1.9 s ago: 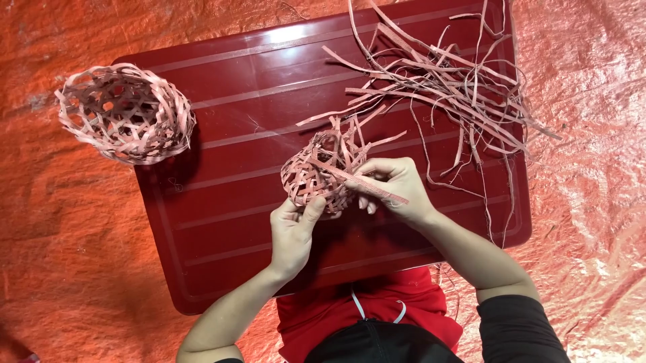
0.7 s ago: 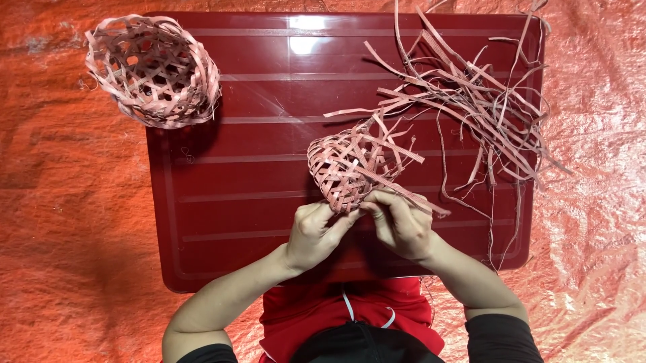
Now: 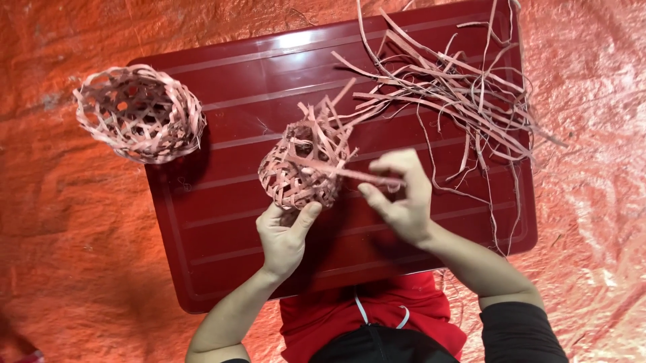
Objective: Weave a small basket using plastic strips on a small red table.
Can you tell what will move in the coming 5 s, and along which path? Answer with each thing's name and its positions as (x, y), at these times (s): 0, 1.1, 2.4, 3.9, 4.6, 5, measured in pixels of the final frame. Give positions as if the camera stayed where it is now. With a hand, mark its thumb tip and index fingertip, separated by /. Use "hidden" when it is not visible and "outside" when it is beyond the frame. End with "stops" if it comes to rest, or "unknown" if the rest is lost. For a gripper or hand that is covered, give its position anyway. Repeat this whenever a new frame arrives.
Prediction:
partly woven pink basket: (304, 166) (352, 190) (346, 200) (344, 224) (343, 223) (333, 215)
left hand: (315, 201)/(312, 196) (321, 232)/(319, 244) (342, 229)/(347, 215) (337, 214)/(335, 206) (341, 213)/(333, 197) (328, 206)/(315, 195)
right hand: (365, 179)/(373, 163) (368, 191)/(359, 155) (347, 209)/(348, 185) (387, 234)/(384, 236) (379, 204)/(371, 196) (359, 214)/(349, 202)

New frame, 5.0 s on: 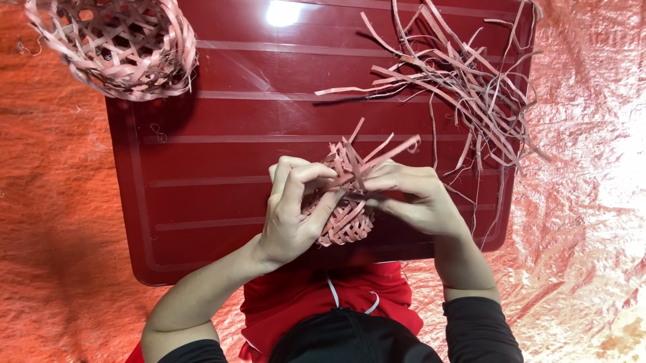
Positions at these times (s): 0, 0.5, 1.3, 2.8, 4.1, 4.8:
partly woven pink basket: (343, 200) (342, 198) (352, 203) (355, 214) (356, 214) (349, 212)
left hand: (339, 189)/(331, 176) (346, 206)/(352, 195) (344, 204)/(351, 198) (337, 213)/(357, 203) (350, 215)/(349, 208) (342, 207)/(338, 205)
right hand: (369, 202)/(362, 188) (366, 201)/(363, 198) (372, 201)/(367, 197) (363, 204)/(359, 206) (364, 206)/(364, 201) (361, 212)/(362, 213)

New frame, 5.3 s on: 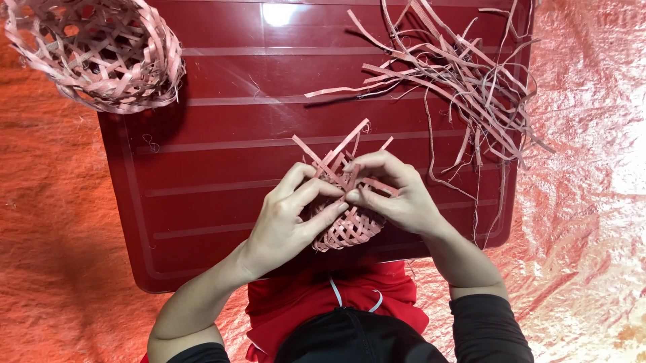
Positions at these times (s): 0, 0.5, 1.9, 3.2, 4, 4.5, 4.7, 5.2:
partly woven pink basket: (347, 205) (343, 212) (333, 214) (351, 210) (344, 210) (350, 215) (352, 215) (348, 225)
left hand: (341, 204)/(341, 194) (345, 214)/(340, 211) (342, 208)/(334, 209) (351, 211)/(346, 209) (349, 211)/(344, 211) (351, 215)/(346, 215) (352, 216)/(348, 218) (352, 225)/(347, 224)
right hand: (350, 196)/(351, 171) (361, 207)/(363, 201) (338, 235)/(336, 230) (352, 215)/(353, 186) (353, 240)/(359, 230) (375, 200)/(392, 175) (370, 203)/(381, 160) (364, 213)/(368, 177)

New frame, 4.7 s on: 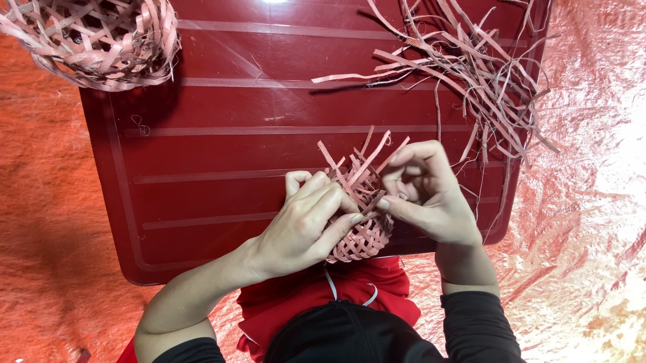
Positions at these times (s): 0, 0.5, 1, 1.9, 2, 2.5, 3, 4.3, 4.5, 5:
partly woven pink basket: (358, 214) (352, 224) (352, 224) (334, 188) (337, 189) (337, 195) (336, 193) (341, 195) stops
left hand: (358, 216)/(354, 218) (357, 224)/(351, 223) (358, 222)/(352, 219) (351, 218)/(349, 218) (349, 215)/(352, 215) (340, 212)/(337, 211) (333, 213)/(335, 214) (336, 219)/(337, 219) (334, 219)/(335, 220) (341, 218)/(340, 219)
right hand: (377, 201)/(391, 158) (369, 212)/(375, 174) (364, 214)/(364, 178) (374, 208)/(392, 181) (375, 205)/(393, 178) (363, 201)/(366, 190) (360, 204)/(364, 197) (367, 209)/(370, 205) (362, 211)/(370, 208) (363, 210)/(369, 202)

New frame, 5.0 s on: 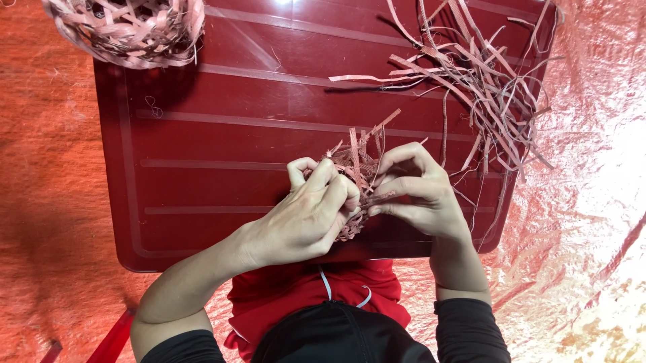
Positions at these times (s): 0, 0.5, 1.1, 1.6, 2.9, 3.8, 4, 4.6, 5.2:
partly woven pink basket: (348, 192) (347, 189) (330, 160) (331, 160) (343, 168) (367, 160) (363, 162) (368, 157) (357, 160)
left hand: (348, 212)/(348, 212) (345, 210)/(347, 210) (342, 180)/(329, 195) (341, 179)/(326, 187) (339, 177)/(321, 179) (344, 212)/(331, 215) (372, 224)/(359, 230) (364, 216)/(355, 212) (358, 219)/(337, 221)
right hand: (370, 205)/(377, 198) (365, 208)/(375, 200) (341, 213)/(347, 202) (336, 205)/(341, 199) (340, 238)/(348, 212) (371, 193)/(383, 172) (364, 197)/(379, 177) (387, 216)/(382, 200) (376, 210)/(380, 210)

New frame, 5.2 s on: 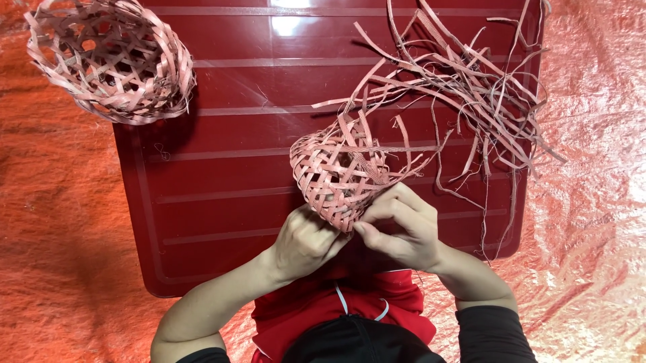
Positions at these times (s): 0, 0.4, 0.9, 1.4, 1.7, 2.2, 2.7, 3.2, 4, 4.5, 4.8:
partly woven pink basket: (339, 174) (333, 167) (352, 162) (341, 160) (342, 162) (344, 167) (316, 179) stops
left hand: (349, 231)/(331, 235) (345, 221)/(341, 219) (338, 210)/(349, 198) (284, 176)/(298, 155) (288, 181)/(303, 158) (308, 185)/(323, 165) (336, 209)/(323, 172) (334, 204)/(321, 169) (338, 202)/(325, 166) (346, 207)/(334, 171) (346, 210)/(338, 175)
right hand: (358, 222)/(362, 221) (410, 229)/(420, 222) (413, 167)/(418, 151) (411, 164)/(421, 152) (399, 171)/(401, 168) (383, 175)/(376, 159) (360, 192)/(359, 191) (365, 218)/(356, 204) (352, 219)/(342, 207) (343, 203)/(342, 199) (346, 200)/(347, 196)

